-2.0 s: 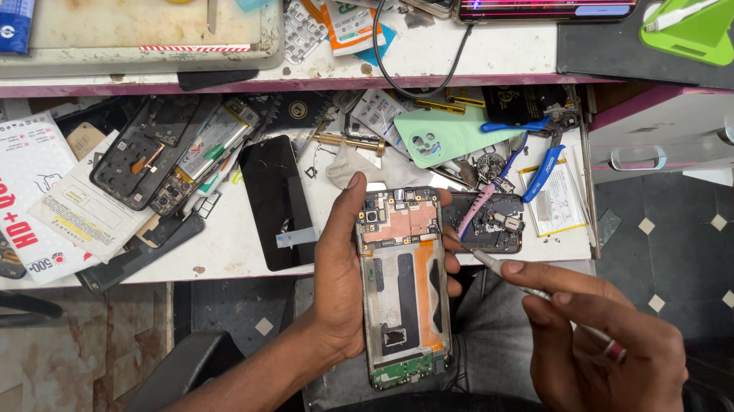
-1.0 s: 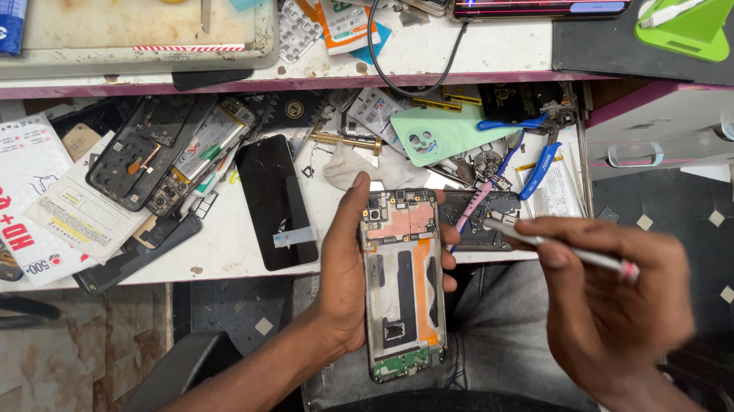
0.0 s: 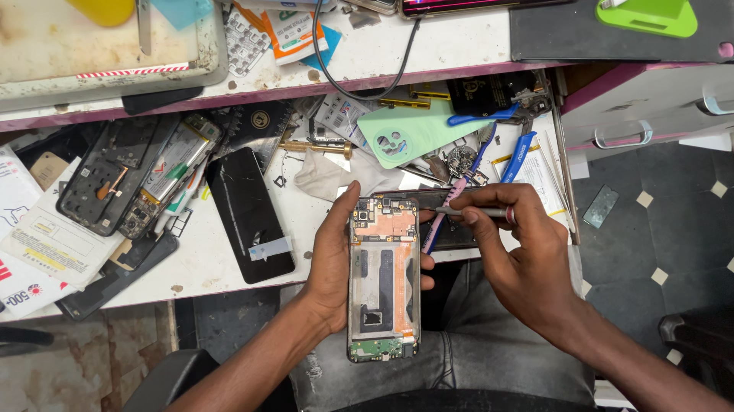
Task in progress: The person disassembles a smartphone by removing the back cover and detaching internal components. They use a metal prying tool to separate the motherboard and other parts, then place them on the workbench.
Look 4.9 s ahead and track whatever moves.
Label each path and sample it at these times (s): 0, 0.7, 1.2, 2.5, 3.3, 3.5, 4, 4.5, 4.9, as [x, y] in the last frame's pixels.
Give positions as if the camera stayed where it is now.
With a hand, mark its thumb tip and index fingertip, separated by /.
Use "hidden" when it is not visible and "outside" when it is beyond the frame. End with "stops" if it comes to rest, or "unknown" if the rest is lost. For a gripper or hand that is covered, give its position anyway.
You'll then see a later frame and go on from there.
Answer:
opened smartphone frame: [384, 280] [379, 296] [350, 340] [400, 319] [402, 336] [402, 333] [408, 351] [413, 363] [418, 368]
copper-shielded motherboard: [384, 221] [374, 231] [346, 296] [395, 234] [396, 274] [396, 269] [405, 281] [411, 297] [419, 308]
slim silver screwdriver with red cap: [468, 213] [527, 199] hidden hidden hidden hidden hidden [550, 182] [550, 182]
small flat metal prying blade: hidden hidden hidden hidden hidden hidden [533, 217] [498, 286] [494, 291]
left hand: [350, 185]/[430, 214] [336, 200]/[413, 239] [306, 260]/[374, 282] [345, 190]/[451, 230] [356, 232]/[426, 260] [353, 228]/[426, 247] [354, 233]/[454, 259] [362, 254]/[448, 263] [378, 267]/[461, 268]
right hand: [467, 213]/[478, 199] [523, 192]/[541, 179] [465, 138]/[470, 102] [547, 236]/[546, 180] [560, 170]/[566, 148] [538, 216]/[538, 185] [528, 222]/[542, 204] [519, 285]/[524, 258] [512, 291]/[517, 267]

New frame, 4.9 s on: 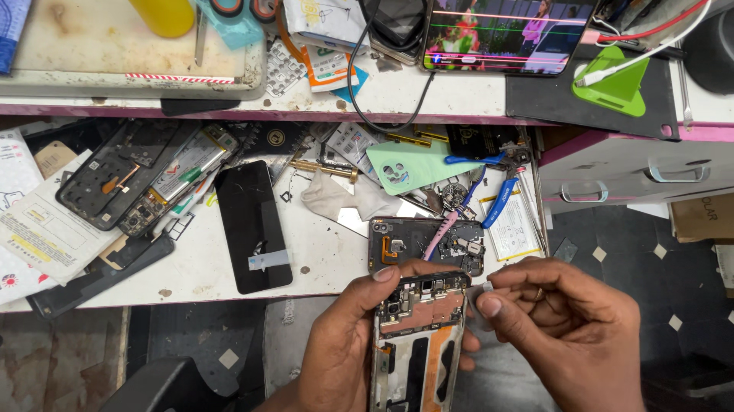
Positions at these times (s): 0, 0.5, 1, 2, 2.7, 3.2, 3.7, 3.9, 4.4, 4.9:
opened smartphone frame: [417, 359] [430, 352] [443, 354] [424, 357] [420, 365] [420, 368] [421, 369] [424, 367] [420, 359] [421, 350]
copper-shielded motherboard: [420, 307] [430, 317] [444, 321] [424, 309] [420, 316] [422, 321] [425, 322] [427, 321] [421, 324] [421, 325]
small flat metal prying blade: [478, 300] [475, 298] [473, 294] [479, 298] [481, 312] [482, 322] [483, 327] [482, 333] [483, 320] [481, 317]
left hand: [388, 269]/[455, 276] [404, 293]/[455, 284] [433, 319]/[461, 280] [386, 272]/[453, 281] [465, 331]/[468, 327] [467, 336]/[467, 332] [468, 340]/[473, 326] [468, 335]/[474, 314] [468, 333]/[461, 330] [465, 327]/[464, 325]
right hand: [495, 300]/[498, 280] [487, 304]/[497, 286] [476, 307]/[493, 295] [486, 300]/[489, 289] [493, 322]/[494, 305] [500, 323]/[497, 305] [501, 328]/[496, 312] [499, 333]/[493, 319] [489, 326]/[509, 309] [486, 326]/[505, 313]

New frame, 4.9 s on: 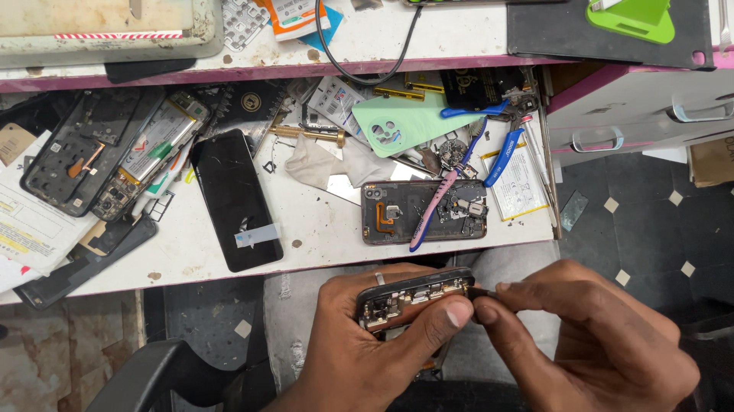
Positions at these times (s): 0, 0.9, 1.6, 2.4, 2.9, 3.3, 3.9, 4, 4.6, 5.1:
opened smartphone frame: [413, 332] [414, 332] [411, 336] [391, 330] [399, 318] [407, 326] [419, 338] [425, 344] [442, 346] [442, 348]
copper-shielded motherboard: [413, 304] [413, 313] [403, 274] [380, 298] [382, 246] [407, 261] [421, 273] [435, 280] [443, 297] [443, 298]
small flat metal prying blade: [482, 292] [491, 303] [456, 279] hidden hidden hidden [551, 239] [547, 242] [504, 262] [497, 267]
left hand: [463, 305]/[462, 302] [471, 328]/[468, 307] [440, 278]/[451, 270] [413, 296]/[423, 279] [419, 237]/[433, 224] [390, 209]/[438, 214] [386, 213]/[463, 245] [421, 242]/[467, 252] [476, 330]/[478, 262] [478, 333]/[476, 263]
right hand: [488, 302]/[509, 286] [506, 297]/[507, 276] [473, 295]/[463, 260] [468, 332]/[484, 328] [505, 306]/[519, 274] [526, 262]/[525, 242] [554, 252]/[553, 228] [559, 254]/[555, 229] [521, 280]/[537, 259] [514, 278]/[528, 261]

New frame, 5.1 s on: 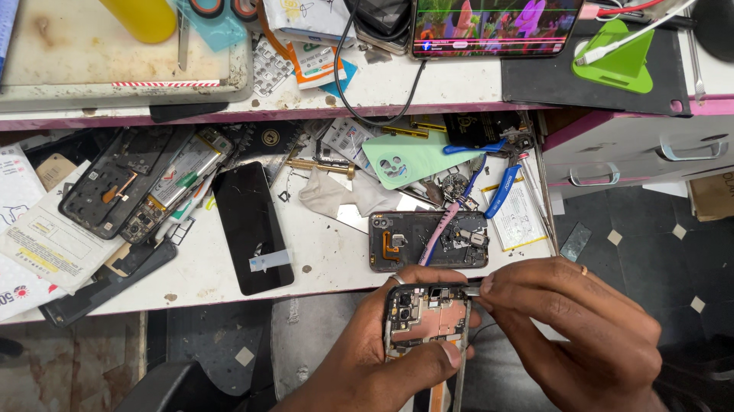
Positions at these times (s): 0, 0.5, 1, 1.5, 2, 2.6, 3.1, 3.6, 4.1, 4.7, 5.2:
copper-shielded motherboard: [427, 317] [430, 330] [433, 322] [428, 316] [434, 313] [426, 316] [426, 341] [420, 360] [433, 361] [509, 331] [493, 384]
small flat metal prying blade: [471, 290] [478, 295] [476, 307] hidden hidden hidden hidden hidden hidden hidden hidden
left hand: [454, 346]/[457, 286] [450, 364]/[465, 313] [393, 258]/[466, 298] [406, 272]/[466, 287] [387, 257]/[457, 281] [386, 251]/[451, 276] [375, 252]/[442, 275] [365, 251]/[440, 278] [356, 254]/[443, 275] [394, 278]/[459, 291] [455, 350]/[474, 319]
right hand: [487, 300]/[495, 285] [496, 302]/[496, 285] [492, 314]/[481, 299] [512, 285]/[496, 281] [491, 318]/[481, 309] [478, 324]/[477, 310] [462, 355]/[462, 318] [459, 351]/[461, 333] [467, 357]/[478, 323] [544, 326]/[552, 297] [533, 380]/[529, 366]

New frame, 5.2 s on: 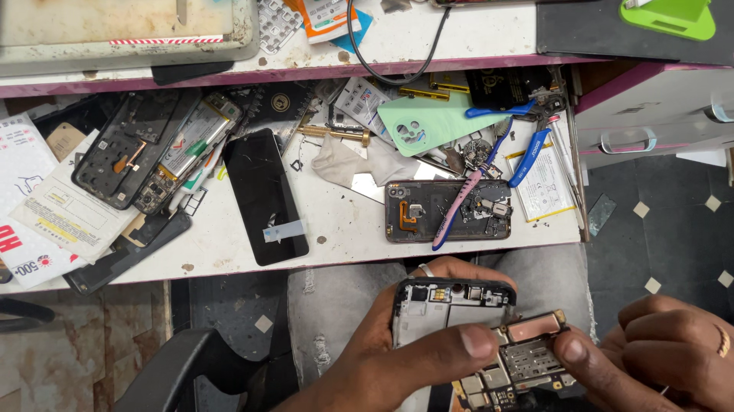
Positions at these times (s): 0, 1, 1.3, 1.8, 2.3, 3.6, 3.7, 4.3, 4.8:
opened smartphone frame: [442, 349] [446, 348] [445, 353] [441, 347] [441, 348] [391, 314] stops
copper-shielded motherboard: [516, 364] [508, 364] [550, 332] [520, 195] [506, 195] [507, 175] [519, 166] [489, 186] [481, 196]
left hand: [479, 329]/[499, 296] [466, 308]/[499, 292] [395, 254]/[491, 287] [395, 246]/[496, 278] [459, 320]/[485, 273] [370, 208]/[406, 232] [372, 209]/[407, 230] [379, 211]/[412, 234] [380, 210]/[415, 232]
right hand: [559, 361]/[558, 347] [554, 370]/[547, 336] [569, 333]/[600, 286] [544, 215]/[550, 214] [540, 212]/[527, 217] [542, 188]/[540, 195] [550, 179]/[555, 190] [522, 190]/[530, 202] [517, 198]/[511, 213]

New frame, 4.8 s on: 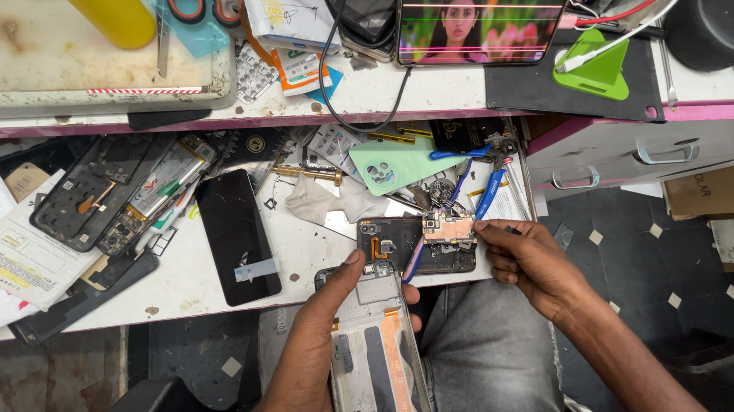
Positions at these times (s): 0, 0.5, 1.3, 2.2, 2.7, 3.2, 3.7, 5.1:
opened smartphone frame: [373, 347] [374, 346] [372, 347] [395, 362] [397, 363] [435, 342] [452, 350] [443, 331]
left hand: [355, 245]/[389, 264] [357, 246]/[392, 260] [354, 246]/[391, 260] [347, 251]/[425, 261] [342, 250]/[428, 256] [372, 270]/[409, 276] [399, 313]/[419, 281] [393, 315]/[400, 279]
right hand: [481, 227]/[476, 241] [487, 226]/[473, 236] [491, 222]/[478, 233] [484, 323]/[490, 319] [494, 299]/[488, 305] [465, 358]/[472, 358] [486, 369]/[498, 370] [478, 368]/[498, 373]

